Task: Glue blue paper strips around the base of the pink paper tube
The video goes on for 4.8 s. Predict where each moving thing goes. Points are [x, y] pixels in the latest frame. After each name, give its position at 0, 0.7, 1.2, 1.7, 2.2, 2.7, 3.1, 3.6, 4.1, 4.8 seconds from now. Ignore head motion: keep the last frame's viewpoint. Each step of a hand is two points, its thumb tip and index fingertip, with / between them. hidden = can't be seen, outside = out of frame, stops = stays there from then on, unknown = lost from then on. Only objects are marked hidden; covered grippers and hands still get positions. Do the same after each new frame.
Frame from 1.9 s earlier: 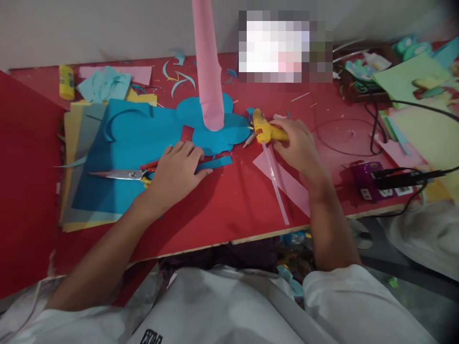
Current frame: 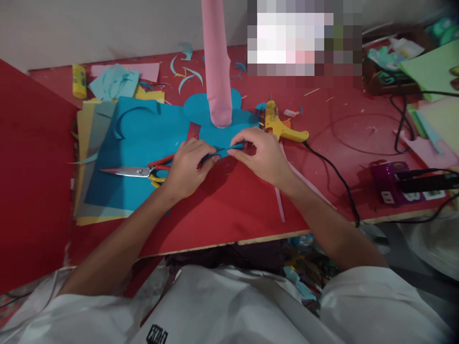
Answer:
blue paper strip: [223, 152] [224, 149] [227, 146] [225, 149] [228, 145] stops
left hand: [217, 155]/[216, 159] [216, 152]/[216, 156] [214, 151]/[213, 154] [218, 155]/[217, 158] [217, 154]/[214, 158] [219, 153]/[211, 161] [220, 152]/[210, 160] [222, 155]/[210, 163] stops
right hand: [225, 148]/[230, 150] [228, 144]/[231, 145] [267, 110]/[260, 128] [225, 146]/[235, 151] [249, 129]/[241, 133] [254, 118]/[254, 140] [245, 127]/[246, 114] [231, 135]/[232, 142] unknown

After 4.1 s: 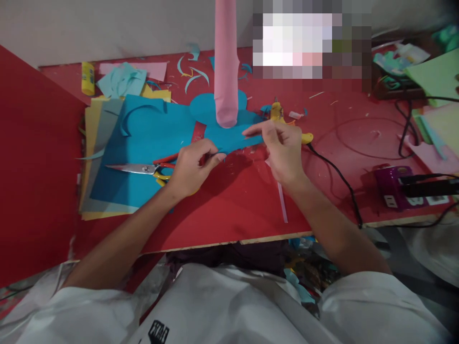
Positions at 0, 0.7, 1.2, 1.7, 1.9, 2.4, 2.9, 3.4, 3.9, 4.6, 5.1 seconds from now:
yellow hot glue gun: [279, 116] [279, 116] [279, 116] [279, 116] [278, 127] [285, 118] [278, 120] [274, 123] [275, 127] [264, 147] [268, 144]
blue paper strip: [235, 145] [235, 146] [237, 143] [195, 133] [189, 134] stops
blue paper strip: hidden hidden hidden hidden hidden hidden hidden [219, 150] [218, 152] [232, 161] [234, 165]
left hand: [227, 153]/[212, 163] [229, 154]/[214, 164] [224, 153]/[212, 164] [183, 135]/[178, 141] [183, 128]/[180, 126] [225, 164]/[223, 160] [221, 157]/[223, 151] [215, 154]/[220, 152] [210, 153]/[211, 152] [228, 162]/[226, 160] [234, 158]/[222, 155]

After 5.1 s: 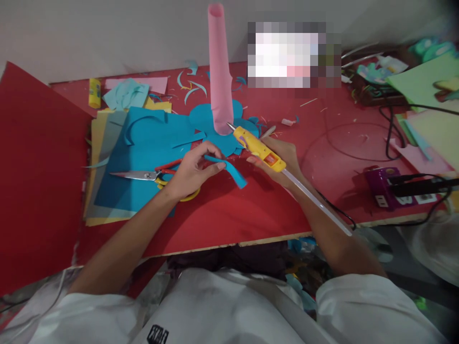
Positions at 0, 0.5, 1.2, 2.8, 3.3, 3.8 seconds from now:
yellow hot glue gun: [260, 150] [259, 153] [260, 148] hidden [270, 152] hidden
blue paper strip: [231, 169] [218, 160] [231, 166] [223, 166] stops
left hand: [230, 163]/[219, 161] [220, 156]/[214, 151] [224, 163]/[224, 163] [216, 160]/[217, 163] stops

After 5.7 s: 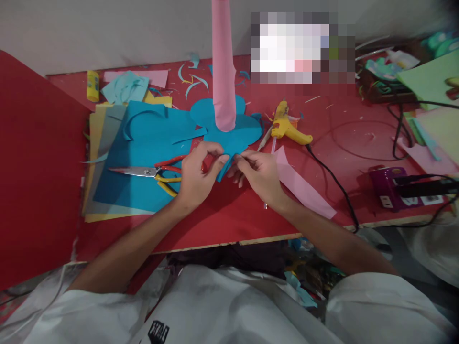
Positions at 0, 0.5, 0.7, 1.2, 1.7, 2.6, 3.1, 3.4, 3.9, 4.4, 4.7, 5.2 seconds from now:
blue paper strip: [227, 165] [228, 161] [229, 161] [234, 155] [237, 154] [233, 146] [234, 146] [232, 146] [230, 145] [230, 143] [230, 140] [233, 142]
left hand: [230, 155]/[223, 157] [231, 155]/[223, 151] [232, 157]/[227, 151] [234, 160]/[227, 165] [233, 161]/[227, 168] [220, 151]/[213, 160] [223, 157]/[218, 162] [224, 155]/[217, 162] [221, 153]/[218, 162] [219, 152]/[216, 159] [218, 147]/[214, 157] [222, 154]/[220, 158]
right hand: [232, 155]/[233, 172] [224, 162]/[229, 168] [229, 156]/[233, 160] [236, 151]/[241, 156] [267, 129]/[263, 139] [253, 118]/[251, 114] [267, 113]/[261, 124] [263, 119]/[252, 148] [236, 133]/[244, 149] [289, 105]/[277, 135] [259, 119]/[253, 137] [246, 126]/[244, 136]

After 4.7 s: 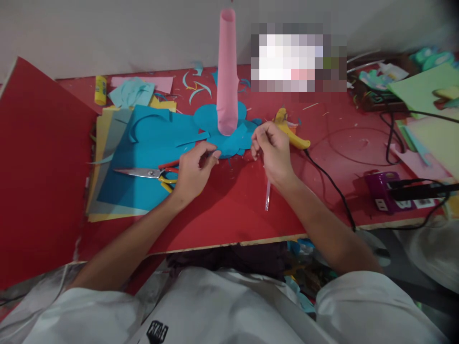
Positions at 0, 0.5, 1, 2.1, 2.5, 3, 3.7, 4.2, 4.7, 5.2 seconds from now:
blue paper strip: [232, 143] [236, 145] [232, 146] [232, 147] [232, 147] [236, 143] [231, 155] [233, 151] [230, 150] [233, 147]
left hand: [222, 150]/[217, 159] [224, 156]/[223, 160] [221, 155]/[221, 161] [223, 156]/[220, 161] [225, 154]/[217, 161] [227, 155]/[221, 161] [233, 160]/[222, 165] [226, 155]/[220, 164] stops
right hand: [261, 124]/[254, 141] [249, 130]/[246, 140] [285, 117]/[270, 144] [239, 138]/[244, 146] [291, 112]/[273, 133] [227, 151]/[231, 153] [227, 148]/[232, 158] [237, 141]/[240, 148] [234, 142]/[238, 149] [257, 127]/[251, 138]

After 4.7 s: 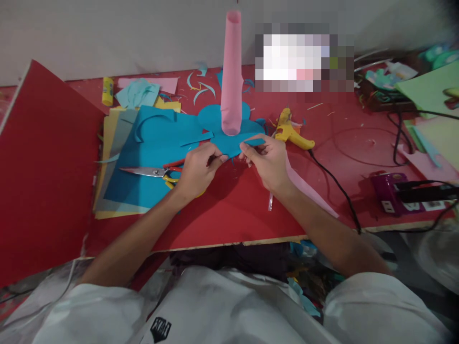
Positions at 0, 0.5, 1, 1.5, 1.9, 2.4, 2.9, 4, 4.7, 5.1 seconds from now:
blue paper strip: [234, 149] [237, 146] [197, 132] [195, 129] [191, 132] [191, 132] [191, 132] hidden hidden hidden
blue paper strip: hidden hidden hidden [245, 148] [241, 153] [241, 162] [231, 171] [250, 139] [245, 153] [233, 152]
blue paper strip: hidden hidden hidden hidden hidden hidden [224, 151] hidden [200, 123] [193, 131]
left hand: [229, 153]/[217, 164] [228, 152]/[215, 161] [186, 139]/[183, 144] [188, 132]/[189, 131] [236, 165]/[237, 147] [230, 167]/[235, 161] [227, 152]/[222, 151] unknown
right hand: [238, 142]/[242, 148] [261, 126]/[255, 138] [255, 132]/[257, 148] [245, 150]/[244, 156] [246, 147]/[247, 154] [241, 144]/[243, 152] [235, 152]/[238, 150] [243, 143]/[246, 122] [250, 137]/[242, 129] [248, 143]/[239, 120]

